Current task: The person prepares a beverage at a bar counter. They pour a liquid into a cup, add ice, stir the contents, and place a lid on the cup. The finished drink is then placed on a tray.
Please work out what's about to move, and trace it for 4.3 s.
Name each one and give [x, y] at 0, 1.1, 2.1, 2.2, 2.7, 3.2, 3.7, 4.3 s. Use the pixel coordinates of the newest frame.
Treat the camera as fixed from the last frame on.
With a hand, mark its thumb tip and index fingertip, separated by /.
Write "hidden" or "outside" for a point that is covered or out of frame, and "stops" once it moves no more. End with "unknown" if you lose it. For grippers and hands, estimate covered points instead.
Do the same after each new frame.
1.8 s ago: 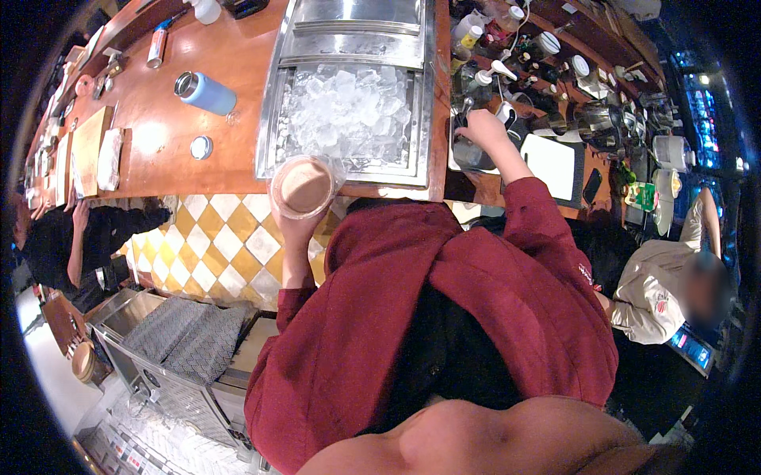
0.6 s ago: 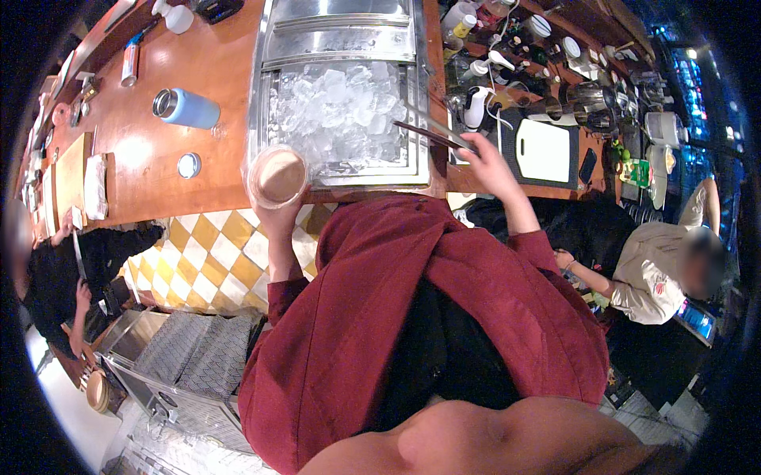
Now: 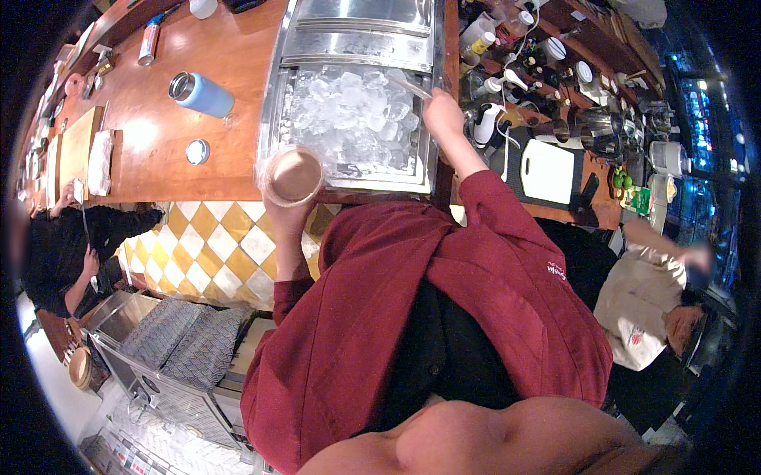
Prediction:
clear plastic cup of foamy brown drink: [294, 177] [348, 138] [349, 137] [348, 139] [330, 151] [319, 153] [332, 144] [348, 140]
metal ice tongs: [413, 88] [379, 143] [426, 114] [443, 104] [414, 108] [415, 120] [399, 131] [388, 147]
left hand: [325, 184]/[279, 161] [370, 154]/[335, 126] [368, 156]/[335, 128] [355, 149]/[331, 125] [359, 164]/[311, 137] [352, 162]/[301, 136] [364, 161]/[311, 128] [371, 164]/[325, 123]
right hand: [427, 96]/[433, 99] [422, 166]/[421, 144] [474, 144]/[474, 126] [485, 135]/[487, 118] [435, 116]/[443, 114] [442, 127]/[440, 115] [451, 147]/[448, 124] [429, 164]/[422, 137]

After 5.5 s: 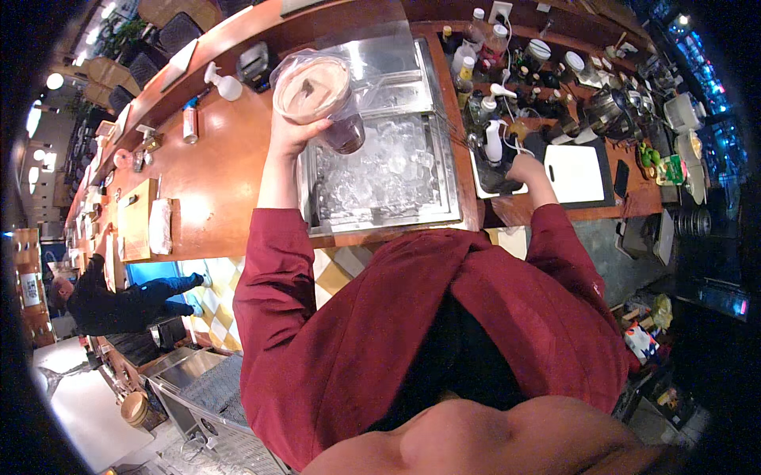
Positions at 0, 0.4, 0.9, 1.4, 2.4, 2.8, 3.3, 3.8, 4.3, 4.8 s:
clear plastic cup of foamy brown drink: [321, 101] [321, 58] [459, 5] [662, 126] [621, 194] [595, 131] [558, 80] [508, 88] [501, 94] [498, 95]
clear plastic bag: [363, 90] [367, 42] [506, 22] [683, 161] [631, 151] [592, 92] [546, 53] [492, 70] [483, 78] [480, 78]
left hand: [329, 124]/[305, 69] [308, 69]/[304, 21] [469, 19]/outside [665, 146]/[672, 94] [619, 228]/[632, 174] [578, 160]/[579, 100] [498, 105]/[501, 79] [493, 95]/[476, 78] [466, 84]/[442, 82] [465, 98]/[443, 89]
right hand: [510, 175]/[517, 168] [494, 173]/[507, 173] [533, 201]/[545, 204] [580, 292]/[583, 295] [601, 219]/[636, 181] [581, 146]/[610, 118] [552, 95]/[565, 66] [511, 98]/[507, 72] [502, 111]/[498, 80] [501, 110]/[496, 81]

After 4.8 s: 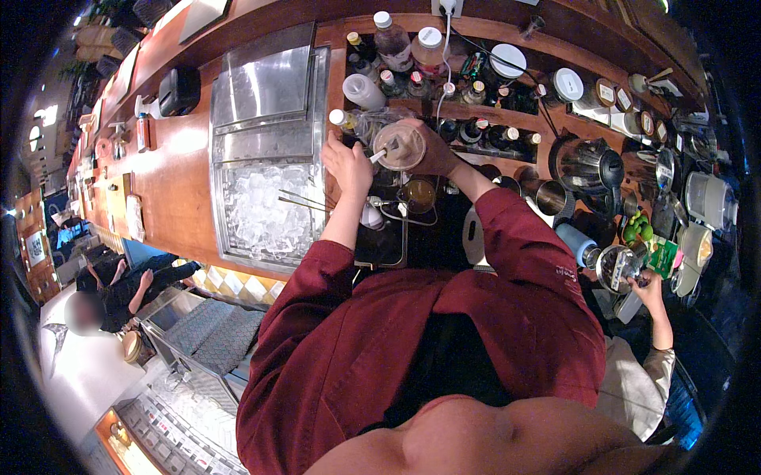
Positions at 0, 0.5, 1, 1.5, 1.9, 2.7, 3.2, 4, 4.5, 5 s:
clear plastic cup of foamy brown drink: [398, 147] [402, 148] [411, 143] [464, 177] [460, 350] outside outside [626, 439] [670, 408] [702, 371]
clear plastic bag: [377, 122] [381, 123] [405, 112] [449, 119] [490, 328] outside outside [617, 440] [662, 406] [697, 374]
left hand: [357, 145]/[330, 134] [361, 145]/[337, 130] [341, 148]/[308, 137] [416, 230]/[379, 178] [444, 382]/[458, 337] outside outside [617, 442]/[632, 438] [663, 414]/[677, 403] [696, 377]/[709, 365]
right hand: [398, 168]/[400, 126] [400, 169]/[400, 133] [406, 165]/[419, 122] [438, 210]/[494, 142] [425, 347]/[510, 335] [433, 465]/outside [479, 473]/outside [629, 433]/[633, 431] [669, 394]/[671, 391] [699, 369]/[703, 365]

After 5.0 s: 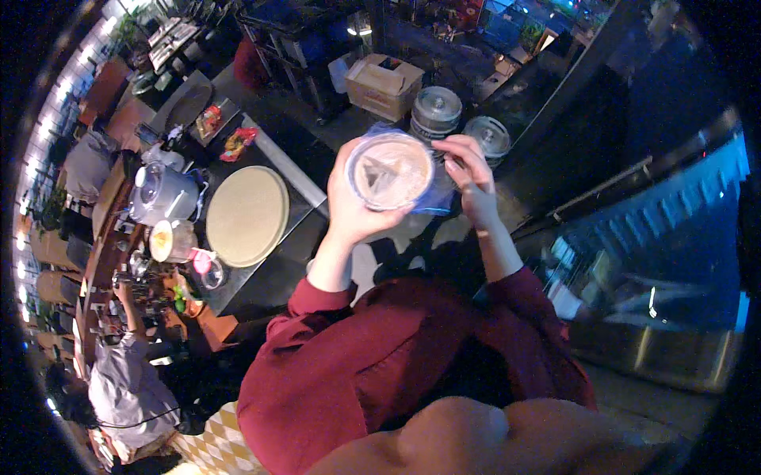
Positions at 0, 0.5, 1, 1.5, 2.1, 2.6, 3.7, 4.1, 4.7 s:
clear plastic cup of foamy brown drink: [391, 173] [387, 66] [331, 30] [240, 42] [201, 51] [188, 63] [177, 66] [176, 59] [177, 54]
clear plastic bag: [433, 190] [418, 69] [353, 35] [258, 42] [215, 55] hidden [205, 85] [190, 62] [197, 68]
left hand: [410, 206]/[373, 141] [408, 85]/[368, 57] [353, 33]/[311, 31] [255, 42]/[226, 47] [215, 53]/[192, 60] [200, 61]/[179, 75] [192, 67]/[173, 76] [189, 63]/[171, 70] [191, 56]/[172, 65]
right hand: [447, 171]/[437, 150] [417, 88]/[396, 47] [354, 53]/[327, 36] [257, 53]/[245, 41] [215, 62]/[202, 57] [202, 69]/[189, 66] [201, 89]/[190, 89] [196, 70]/[179, 63] [193, 74]/[184, 70]

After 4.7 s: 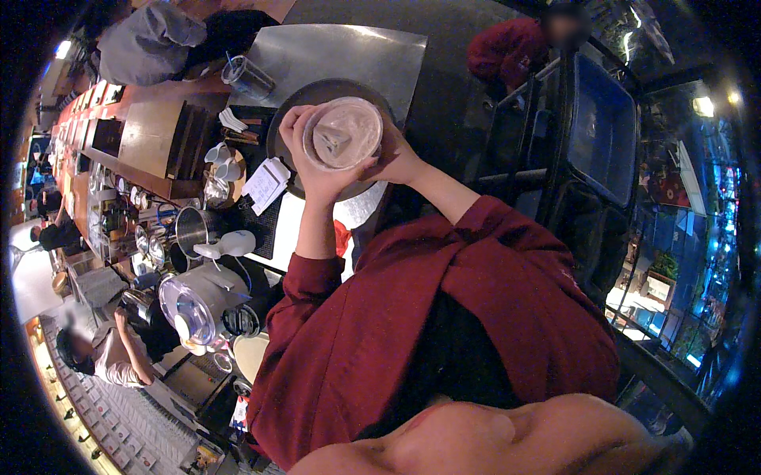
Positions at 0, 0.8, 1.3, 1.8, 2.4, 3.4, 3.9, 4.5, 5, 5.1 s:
clear plastic cup of foamy brown drink: [344, 135] [333, 126] [330, 125] [294, 119] [325, 130] [327, 137] stops
clear plastic bag: [376, 160] [369, 132] [367, 135] [408, 144] [595, 216] hidden hidden hidden hidden hidden
left hand: [379, 160]/[323, 110] [362, 136]/[301, 104] [361, 140]/[297, 108] [318, 129]/[252, 100] [339, 128]/[301, 121] [309, 174]/[254, 177] [214, 182]/[208, 173] [258, 231]/[248, 198] [239, 218]/[228, 208] [269, 216]/[264, 207]
right hand: [351, 182]/[359, 109] [352, 167]/[365, 156] [368, 178]/[366, 179] [414, 170]/[413, 167] [593, 226]/[597, 232] [511, 98]/[518, 85] [471, 87]/[471, 76] [327, 248]/[302, 221] [375, 171]/[369, 154] [397, 150]/[397, 139]

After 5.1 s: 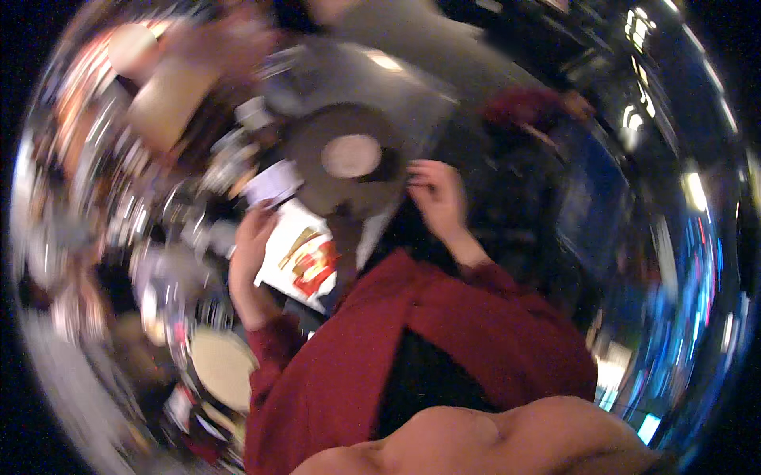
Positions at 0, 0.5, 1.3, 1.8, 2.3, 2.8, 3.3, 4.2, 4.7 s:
long thin straw: hidden hidden hidden hidden [125, 154] [291, 128] [342, 133] [366, 135] [373, 137]
left hand: [276, 213]/[271, 201] [155, 185]/[152, 187] [145, 169]/[143, 176] [127, 166]/[119, 171] [101, 164]/[82, 176] [225, 107]/[194, 89] [324, 105]/[287, 61] [249, 264]/[238, 247] [255, 254]/[244, 238]
right hand: [418, 188]/[422, 178] [449, 164]/[451, 151] [469, 171]/[472, 163] [475, 159]/[477, 150] [493, 160]/[493, 150] [375, 123]/[369, 104] [346, 115]/[345, 89] [375, 120]/[378, 99] [393, 116]/[404, 92]

